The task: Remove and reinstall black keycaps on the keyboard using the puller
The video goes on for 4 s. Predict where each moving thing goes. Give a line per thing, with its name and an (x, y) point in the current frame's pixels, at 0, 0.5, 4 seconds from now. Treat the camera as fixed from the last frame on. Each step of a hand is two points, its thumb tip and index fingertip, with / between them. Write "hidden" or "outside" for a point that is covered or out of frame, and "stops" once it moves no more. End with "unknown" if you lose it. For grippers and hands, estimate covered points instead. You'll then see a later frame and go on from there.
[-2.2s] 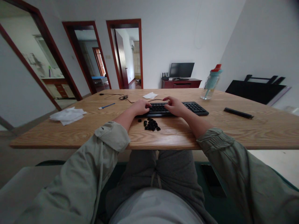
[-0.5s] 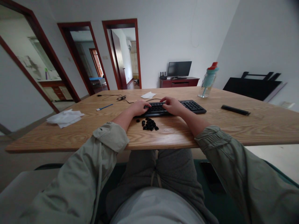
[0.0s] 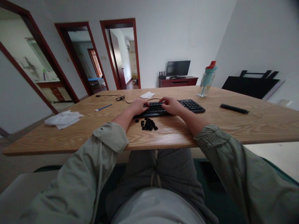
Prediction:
right hand: (162, 106)/(159, 104) (162, 106)/(159, 106) (160, 109)/(158, 110)

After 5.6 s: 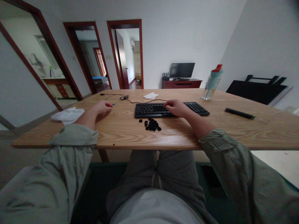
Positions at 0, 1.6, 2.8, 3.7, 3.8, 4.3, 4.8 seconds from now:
long black bar-shaped piece: (240, 114) hidden (164, 97) stops
left hand: (111, 108)/(111, 107) (145, 104)/(147, 103) (150, 108)/(152, 105) (154, 109)/(154, 109) (154, 109)/(154, 109) (151, 107)/(151, 107) (152, 108)/(152, 108)

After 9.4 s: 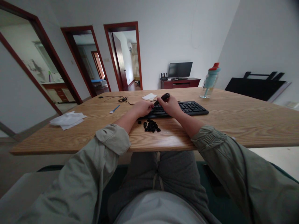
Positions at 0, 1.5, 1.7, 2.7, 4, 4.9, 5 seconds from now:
long black bar-shaped piece: (162, 100) (162, 101) (164, 101) (164, 101) (160, 103) (158, 103) (157, 102)
left hand: (151, 109)/(153, 108) (150, 110)/(152, 110) (151, 111)/(153, 112) (150, 109)/(153, 109) (150, 110)/(152, 111) (153, 103)/(153, 100) (152, 103)/(154, 100)
right hand: (158, 98)/(161, 103) (158, 101)/(160, 103) (159, 101)/(160, 103) (160, 99)/(161, 105) (155, 106)/(157, 106) (154, 106)/(154, 104) (154, 106)/(153, 106)

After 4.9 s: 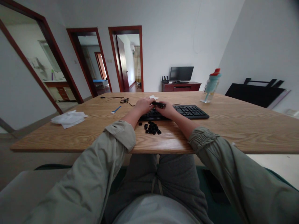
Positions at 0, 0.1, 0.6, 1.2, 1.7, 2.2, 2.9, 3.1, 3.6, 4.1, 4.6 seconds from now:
long black bar-shaped piece: (159, 105) (158, 105) (156, 103) (154, 97) (163, 99) stops
left hand: (154, 105)/(155, 103) (153, 105)/(155, 103) (154, 105)/(155, 102) (155, 103)/(151, 101) (155, 107)/(153, 101) (154, 110)/(154, 109) stops
right hand: (155, 108)/(155, 106) (155, 108)/(154, 108) (153, 112)/(153, 113) (154, 106)/(155, 104) (158, 99)/(158, 104) (159, 98)/(159, 102) (159, 100)/(159, 104) (159, 100)/(159, 104) (160, 100)/(160, 105) stops

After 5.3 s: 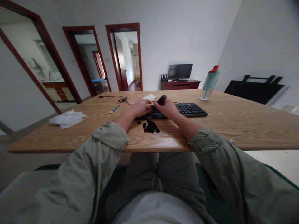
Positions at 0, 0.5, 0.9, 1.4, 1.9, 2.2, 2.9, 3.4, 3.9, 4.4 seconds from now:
long black bar-shaped piece: (160, 101) (162, 105) (162, 103) (158, 99) (156, 97) (155, 96) stops
right hand: (154, 103)/(155, 106) (156, 108)/(158, 109) (157, 108)/(157, 107) (154, 104)/(153, 102) (152, 109)/(153, 111) (152, 110)/(154, 110) (152, 110)/(152, 110) stops

